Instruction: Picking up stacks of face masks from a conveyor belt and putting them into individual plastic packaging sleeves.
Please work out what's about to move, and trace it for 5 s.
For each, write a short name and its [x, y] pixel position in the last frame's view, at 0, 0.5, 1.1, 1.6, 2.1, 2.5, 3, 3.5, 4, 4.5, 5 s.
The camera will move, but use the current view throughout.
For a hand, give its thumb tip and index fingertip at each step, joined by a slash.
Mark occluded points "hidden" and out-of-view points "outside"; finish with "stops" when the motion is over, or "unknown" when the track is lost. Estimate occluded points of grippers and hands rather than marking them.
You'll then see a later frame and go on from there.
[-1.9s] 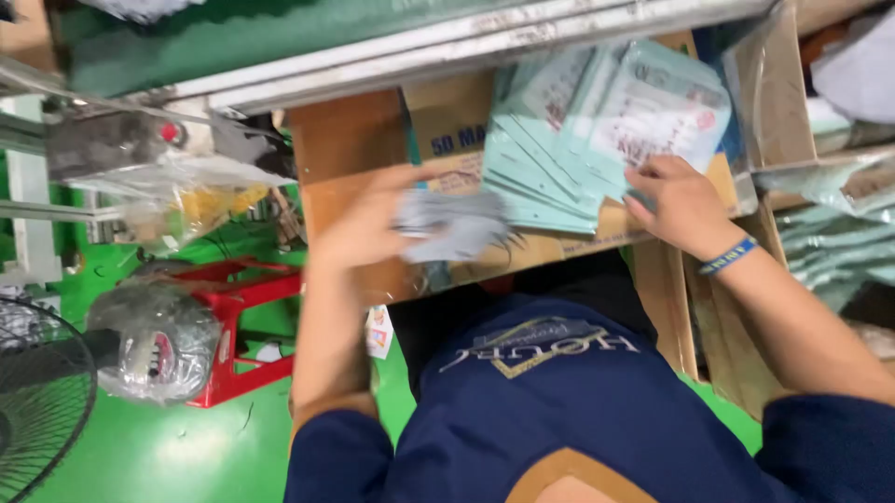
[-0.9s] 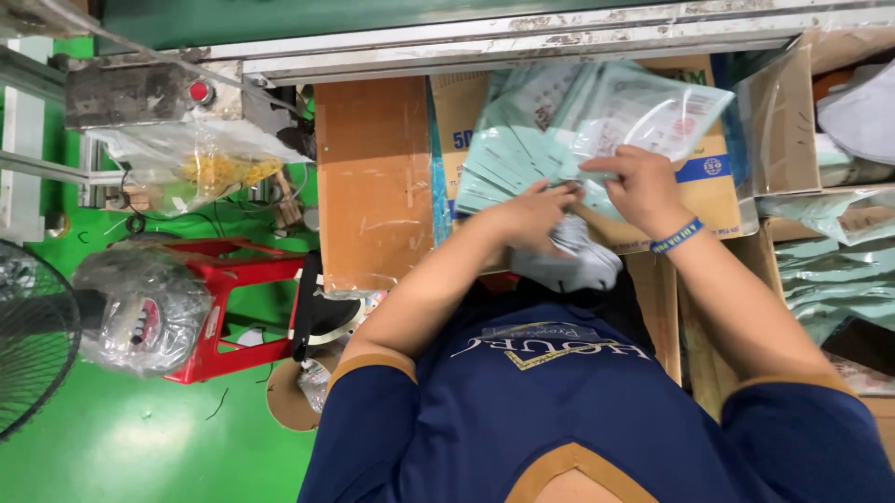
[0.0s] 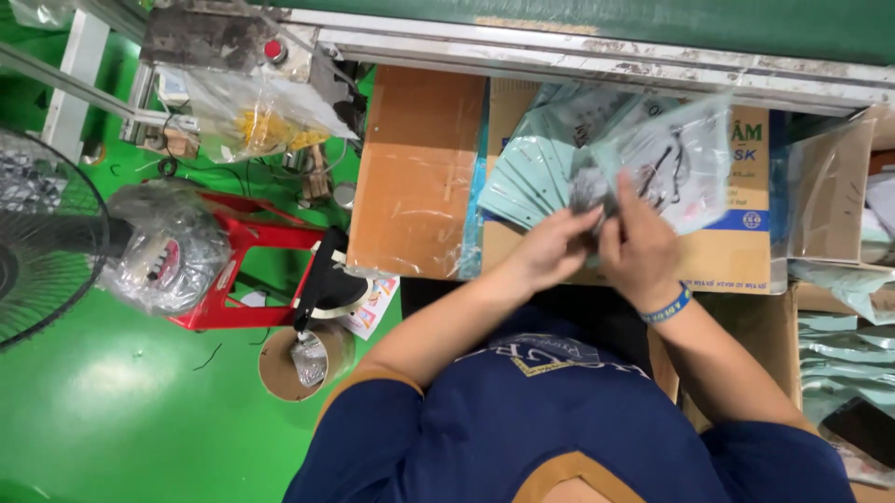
stack of grey face masks: [636, 179] [630, 276] [611, 274] [596, 273] hidden hidden hidden hidden hidden hidden hidden
mint green plastic sleeve: [663, 165] [628, 259] [617, 259] [604, 257] hidden hidden hidden hidden hidden hidden hidden
stack of grey face masks: hidden hidden hidden hidden outside outside [533, 107] [485, 202] [452, 215] [466, 231] [471, 228]
left hand: [594, 211]/[611, 204] [603, 237]/[602, 197] [599, 246]/[598, 233] [577, 238]/[563, 224] [576, 62]/outside outside [527, 165]/[506, 49] [481, 209]/[491, 197] [452, 231]/[435, 165] [462, 227]/[455, 196] [456, 230]/[452, 196]
right hand: [610, 220]/[620, 175] [631, 245]/[624, 226] [637, 254]/[625, 243] [663, 241]/[659, 228] outside/[893, 107] [699, 96]/[706, 69] [539, 155]/[539, 141] [494, 203]/[506, 194] [483, 226]/[460, 180] [489, 228]/[471, 192] [532, 245]/[530, 232]

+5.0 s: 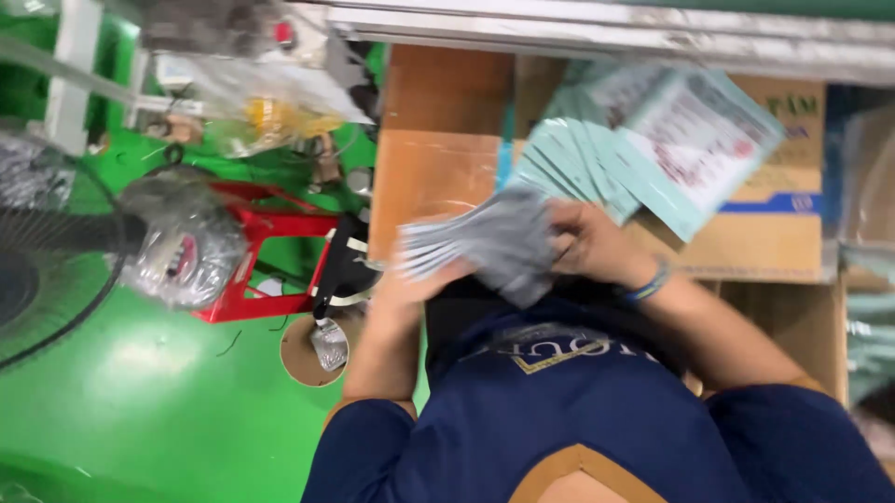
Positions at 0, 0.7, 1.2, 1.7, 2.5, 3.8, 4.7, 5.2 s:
stack of grey face masks: [487, 243] [620, 280] [610, 220] [660, 184] [624, 299] hidden hidden hidden
mint green plastic sleeve: [694, 145] [731, 151] [736, 172] [682, 182] [632, 286] hidden hidden hidden
stack of grey face masks: hidden hidden hidden hidden hidden outside [480, 205] [478, 218]
left hand: [471, 244]/[467, 209] [604, 276]/[604, 237] [595, 215]/[594, 196] [597, 210]/[614, 202] [604, 260]/[601, 249] outside [474, 208]/[471, 164] [478, 215]/[472, 188]
right hand: [548, 257]/[545, 243] [664, 187]/[669, 165] [663, 195]/[654, 174] [603, 232]/[612, 183] [629, 252]/[627, 242] outside [499, 227]/[501, 162] [502, 240]/[496, 187]

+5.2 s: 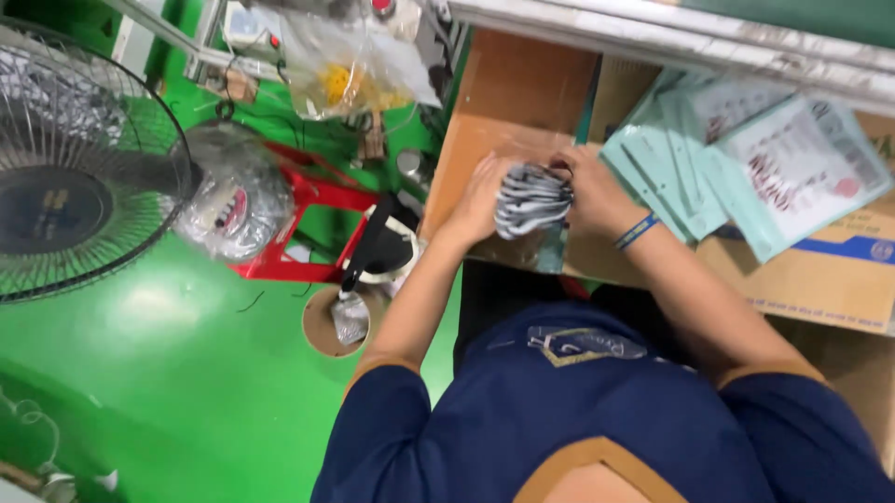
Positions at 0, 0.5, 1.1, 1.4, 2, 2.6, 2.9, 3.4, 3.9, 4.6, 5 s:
stack of grey face masks: [531, 198] [493, 232] [656, 264] [695, 216] [722, 180] [708, 295] [697, 295] [727, 299] [835, 237] hidden hidden
mint green plastic sleeve: [794, 175] [794, 175] [805, 156] [834, 162] [805, 169] [735, 280] [724, 283] [761, 282] [875, 209] hidden hidden
left hand: [525, 197]/[524, 168] [515, 204]/[517, 178] [654, 265]/[657, 231] [669, 218]/[685, 204] [665, 198]/[674, 186] [694, 259]/[698, 227] [680, 258]/[687, 245] [679, 256]/[663, 245] [663, 187]/[632, 189] outside [743, 72]/[738, 37]
right hand: [547, 226]/[550, 171] [639, 216]/[629, 194] [737, 198]/[761, 179] [788, 181]/[766, 163] [678, 223]/[707, 173] [714, 268]/[711, 258] [715, 260]/[716, 256] [797, 262]/[798, 262] outside [777, 96]/[766, 91] [671, 105]/[707, 51]

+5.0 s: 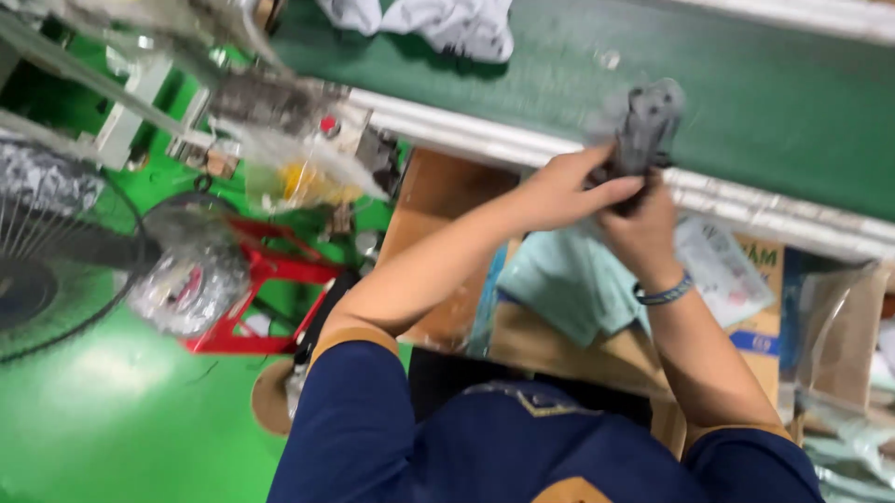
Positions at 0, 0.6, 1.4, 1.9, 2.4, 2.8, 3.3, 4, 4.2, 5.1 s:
stack of grey face masks: [643, 133] [480, 275] [494, 279] [498, 288] [598, 341] [623, 296] [649, 270] [608, 376] [595, 380] [664, 331]
mint green plastic sleeve: [716, 272] [716, 272] [716, 272] [696, 262] [702, 256] [705, 270] [695, 287] [621, 373] [606, 373] [685, 315]
left hand: [632, 190]/[630, 160] [470, 312]/[462, 252] [456, 330]/[451, 249] [483, 293]/[494, 268] [595, 340]/[593, 306] [596, 298]/[616, 279] [597, 280]/[613, 273] [598, 341]/[609, 301] [597, 362]/[606, 318] [595, 299]/[571, 292]
right hand: [586, 208]/[610, 168] [493, 312]/[484, 262] [483, 310]/[476, 289] [639, 304]/[648, 295] [647, 292]/[661, 279] [681, 280]/[665, 264] [605, 307]/[617, 268] [626, 347]/[623, 329] [615, 345]/[613, 341] [677, 281]/[677, 274]

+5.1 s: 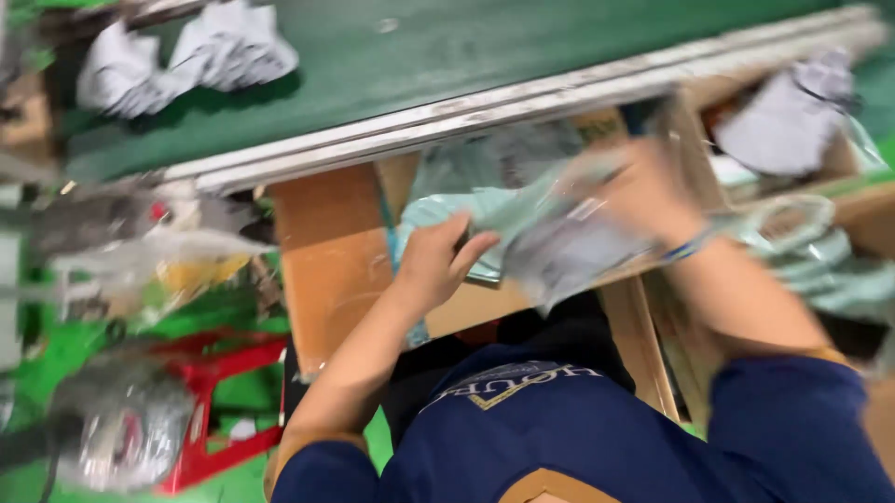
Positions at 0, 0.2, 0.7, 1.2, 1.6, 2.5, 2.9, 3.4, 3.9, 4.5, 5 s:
stack of grey face masks: [235, 49] [235, 49] [226, 2] [417, 106] [397, 281] [347, 288] [351, 267] [369, 312] [473, 258] [475, 249] [535, 192]
mint green plastic sleeve: [556, 165] [556, 165] [556, 165] [556, 165] [556, 165] [556, 165] [556, 165] [556, 165] [547, 146] [546, 168] [577, 179]
left hand: [496, 248]/[475, 250] [478, 189]/[467, 183] [282, 36]/[257, 1] [442, 147]/[423, 117] [410, 291]/[385, 245] [400, 275]/[381, 243] [411, 267]/[383, 228] [378, 297]/[377, 267] [494, 250]/[497, 203] [491, 237]/[494, 221] [507, 202]/[505, 189]
right hand: [565, 199]/[564, 193] [670, 80]/[668, 78] [669, 59]/[661, 66] [426, 212]/[440, 122] [423, 281]/[399, 236] [434, 283]/[413, 247] [421, 272]/[408, 242] [460, 251]/[451, 230] [522, 198]/[525, 189] [540, 171]/[523, 166] [513, 222]/[518, 173]

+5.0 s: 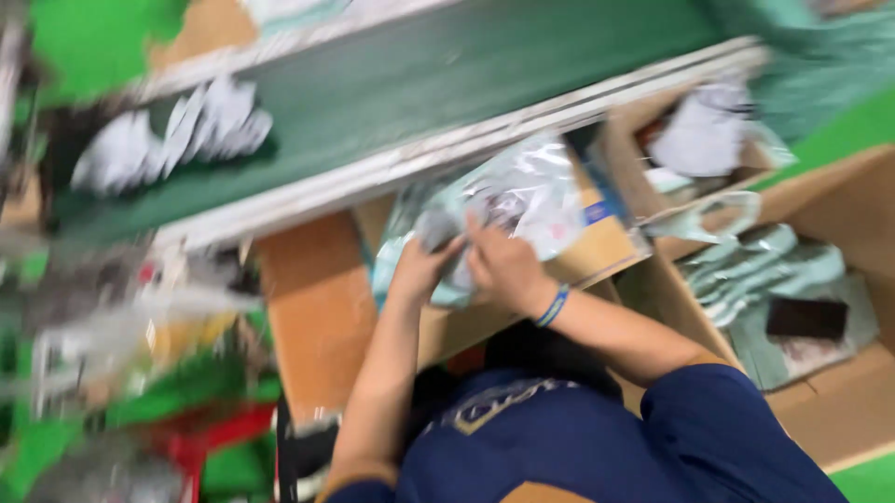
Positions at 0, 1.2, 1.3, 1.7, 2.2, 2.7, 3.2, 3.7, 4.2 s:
stack of grey face masks: [473, 224] [534, 334] [535, 331] [531, 331] [536, 337] [534, 343] [586, 109] hidden hidden
mint green plastic sleeve: [515, 207] [535, 324] [536, 321] [536, 319] [538, 325] [532, 330] [585, 82] hidden hidden
stack of grey face masks: [221, 120] [221, 120] [221, 120] [221, 120] [221, 120] [221, 120] [221, 120] [221, 120] [343, 46]
left hand: [460, 241]/[456, 230] [486, 315]/[480, 301] [487, 314]/[480, 303] [497, 310]/[489, 291] [488, 319]/[480, 306] [479, 337]/[467, 334] [374, 294]/[372, 295] [273, 152]/[207, 80] [373, 89]/[362, 90]
right hand: [469, 258]/[462, 213] [511, 304]/[506, 287] [514, 304]/[508, 287] [523, 306]/[521, 289] [525, 310]/[546, 301] [540, 310]/[536, 296] [584, 115]/[602, 119] [630, 129]/[625, 137] [412, 152]/[420, 90]

